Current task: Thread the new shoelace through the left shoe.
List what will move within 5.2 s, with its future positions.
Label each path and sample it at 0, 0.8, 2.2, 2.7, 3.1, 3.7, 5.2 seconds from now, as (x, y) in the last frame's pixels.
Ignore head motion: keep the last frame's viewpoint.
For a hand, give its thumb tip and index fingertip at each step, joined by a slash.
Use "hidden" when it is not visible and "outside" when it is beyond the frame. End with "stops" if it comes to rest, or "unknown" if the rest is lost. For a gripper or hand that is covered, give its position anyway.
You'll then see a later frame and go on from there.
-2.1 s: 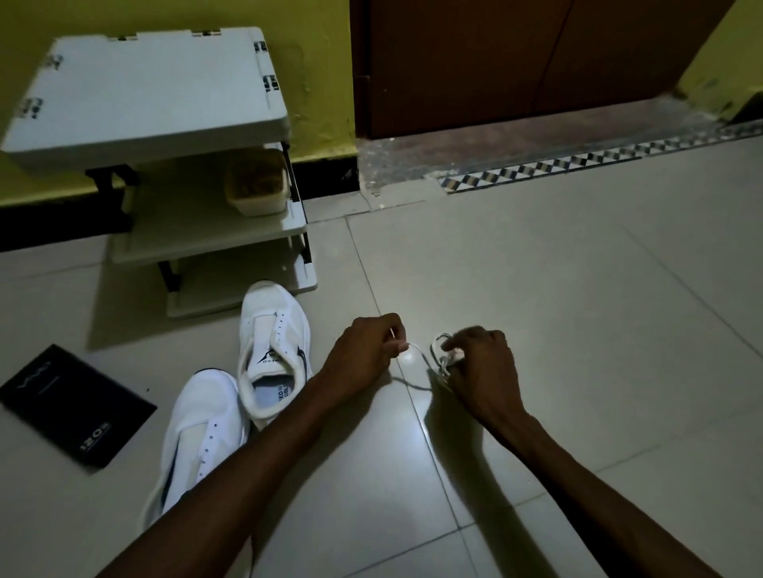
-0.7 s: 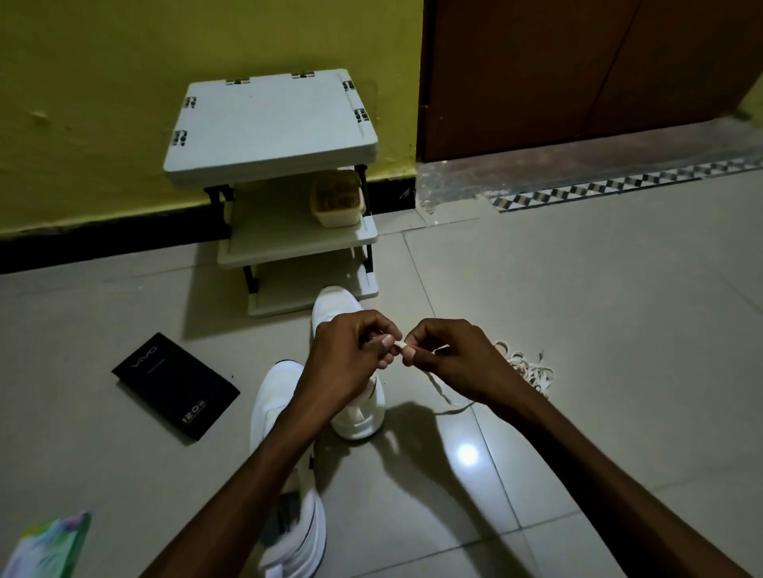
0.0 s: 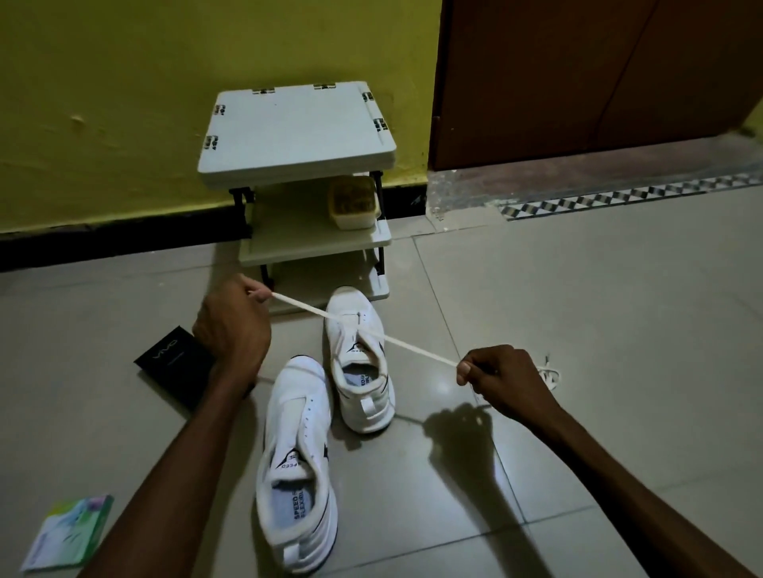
white shoelace: (367, 331) (425, 352) (382, 331) (415, 336) (359, 362) (364, 346) (312, 346)
left hand: (258, 290)/(268, 291) (395, 343)/(406, 345) (297, 313)/(299, 315) (397, 338)/(402, 339) (304, 332)/(305, 332) (338, 337)/(338, 342) (298, 347)/(295, 306)
right hand: (460, 365)/(460, 384) (443, 356)/(452, 380) (485, 339)/(488, 365) (438, 336)/(443, 364) (426, 345)/(433, 372) (402, 338)/(410, 369) (332, 337)/(327, 346)

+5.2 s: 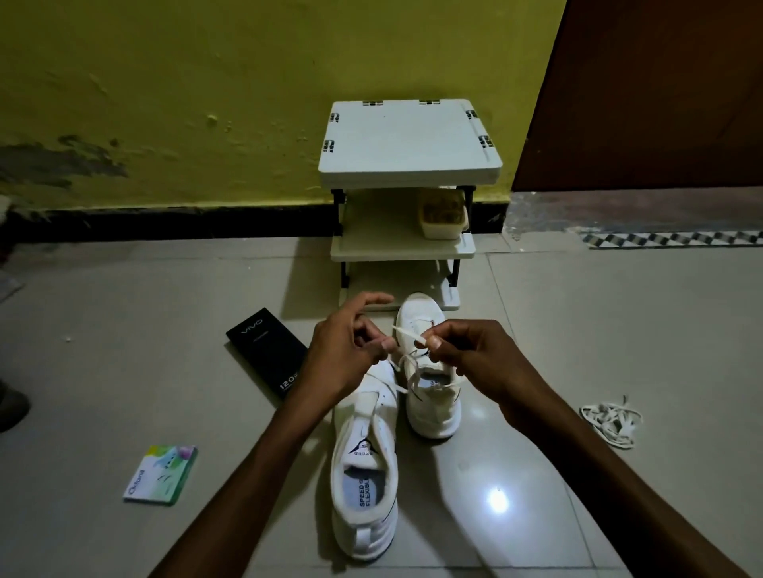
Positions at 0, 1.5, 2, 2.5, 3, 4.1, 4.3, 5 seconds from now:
white shoelace: (408, 343) (406, 353) (402, 353) (381, 345) (383, 312) (384, 284) (417, 305) (446, 396)
left hand: (392, 342)/(396, 303) (409, 334)/(420, 331) (382, 318)/(390, 324) (298, 315)/(313, 308) (340, 265)/(346, 269) (344, 260)/(353, 267) (385, 272)/(387, 285) (433, 360)/(435, 367)
right hand: (428, 338)/(422, 345) (414, 344)/(415, 367) (414, 339)/(411, 370) (441, 361)/(441, 395) (420, 315)/(422, 355) (403, 259)/(397, 302) (436, 290)/(439, 334) (440, 347)/(447, 380)

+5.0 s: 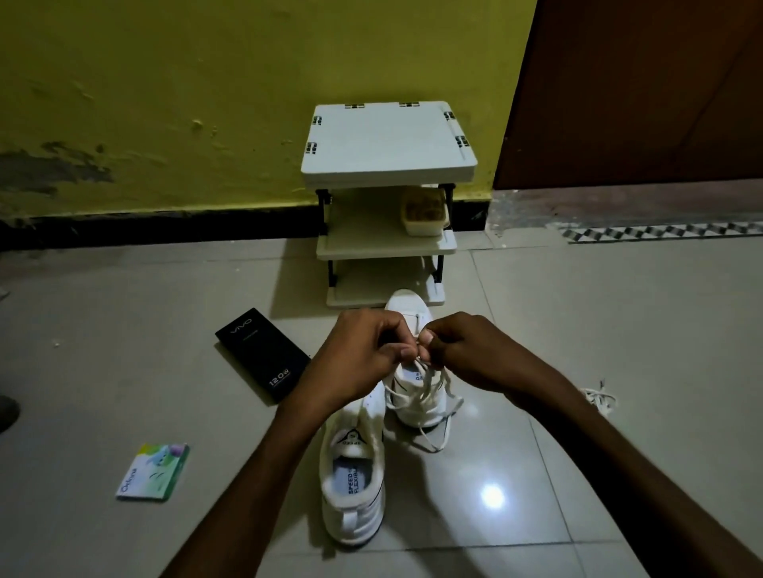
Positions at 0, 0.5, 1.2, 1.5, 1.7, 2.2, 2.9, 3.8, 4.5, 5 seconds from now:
white shoelace: (426, 381) (378, 352) (436, 389) (432, 380) (407, 363) (383, 402) (422, 438) (414, 462) (427, 447) (428, 441)
left hand: (413, 348)/(414, 354) (321, 352)/(327, 356) (431, 363)/(433, 368) (414, 365)/(420, 371) (375, 371)/(386, 375) (362, 380)/(368, 383) (394, 349)/(392, 354) (333, 403)/(339, 396) (331, 408)/(336, 396) (337, 386)/(336, 395)
right hand: (419, 336)/(426, 366) (434, 348)/(445, 378) (431, 348)/(438, 375) (437, 349)/(444, 377) (450, 348)/(460, 381) (453, 336)/(454, 364) (389, 356)/(387, 360) (351, 386)/(355, 392) (348, 397)/(346, 399) (346, 379)/(345, 396)

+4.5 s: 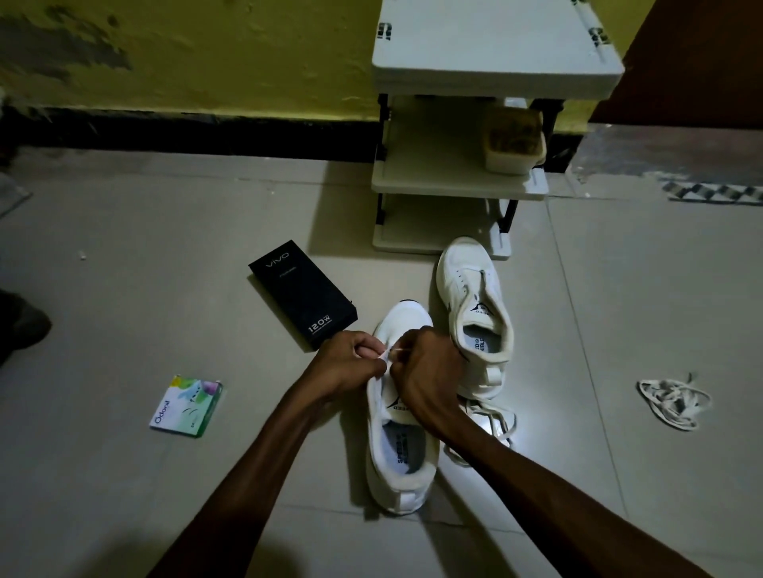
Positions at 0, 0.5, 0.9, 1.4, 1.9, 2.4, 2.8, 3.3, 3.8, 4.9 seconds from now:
white shoelace: (486, 427) (490, 422) (465, 450) (460, 449) (374, 230) (363, 349) (307, 374) (346, 347) (298, 374) (321, 362)
left hand: (378, 367)/(384, 354) (385, 343)/(383, 353) (355, 323)/(365, 327) (396, 339)/(373, 342) (311, 91)/(332, 154) (348, 315)/(335, 313) (427, 328)/(425, 326) (248, 207)/(246, 214) (402, 347)/(407, 348) (408, 359)/(405, 373)
right hand: (399, 359)/(396, 360) (400, 340)/(398, 360) (400, 375)/(421, 383) (396, 375)/(412, 384) (399, 377)/(414, 384) (425, 353)/(417, 357) (419, 335)/(434, 324) (435, 328)/(445, 339) (421, 321)/(420, 318) (417, 388)/(421, 377)

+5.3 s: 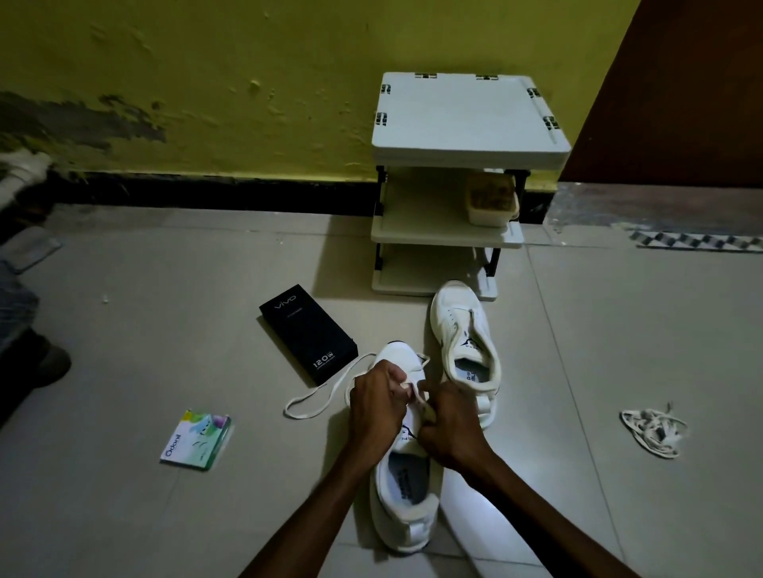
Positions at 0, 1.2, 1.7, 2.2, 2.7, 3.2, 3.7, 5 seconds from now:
white shoelace: (325, 393) (323, 394) (325, 392) (316, 396) (379, 363) (397, 353) (421, 325) (416, 374)
white sneaker, left foot: (405, 446) (398, 450) (399, 450) (396, 448) (395, 441) (380, 438) (381, 445) (388, 449)
left hand: (406, 386)/(403, 382) (399, 396)/(391, 370) (393, 398)/(391, 373) (400, 379)/(410, 364) (371, 338)/(364, 344) (404, 333)/(394, 324) (392, 377)/(395, 344) (391, 377)/(397, 356)
right hand: (417, 424)/(419, 410) (424, 392)/(420, 393) (415, 375)/(421, 361) (431, 339)/(424, 340) (413, 387)/(419, 382) (415, 373)/(420, 392) (437, 240)/(424, 253) (421, 356)/(421, 360)

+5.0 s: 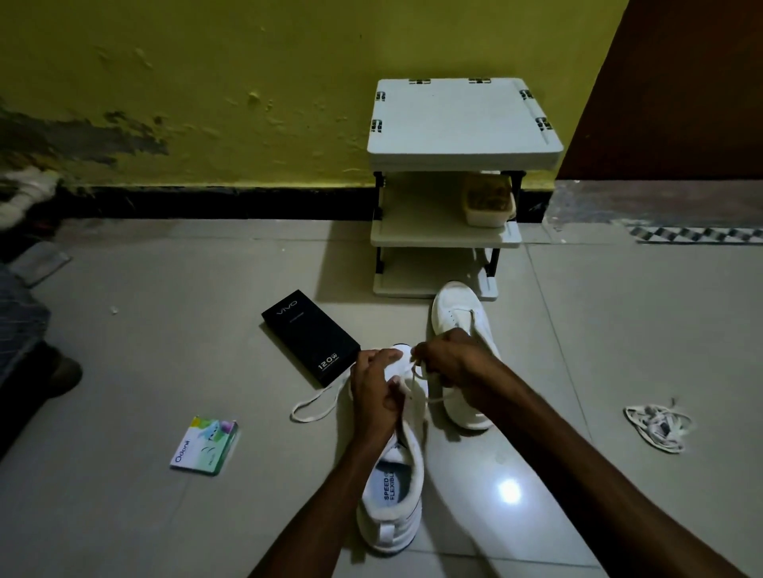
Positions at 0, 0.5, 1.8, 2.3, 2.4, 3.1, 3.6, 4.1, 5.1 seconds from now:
white shoelace: (417, 375) (425, 377) (407, 117) (395, 39) (392, 26) (410, 255) (413, 373) (421, 366) (363, 379)
white sneaker, left foot: (392, 450) (393, 446) hidden hidden hidden (403, 363) (403, 363) (401, 442) (394, 440)
left hand: (394, 379)/(399, 358) (390, 371)/(374, 352) outside outside outside (392, 126)/(405, 133) (387, 390)/(385, 393) (375, 388)/(368, 383) (371, 341)/(368, 347)
right hand: (421, 357)/(421, 361) (424, 350)/(425, 369) outside outside outside (422, 151)/(421, 173) (401, 413)/(387, 406) (387, 415)/(396, 404) (408, 357)/(409, 361)

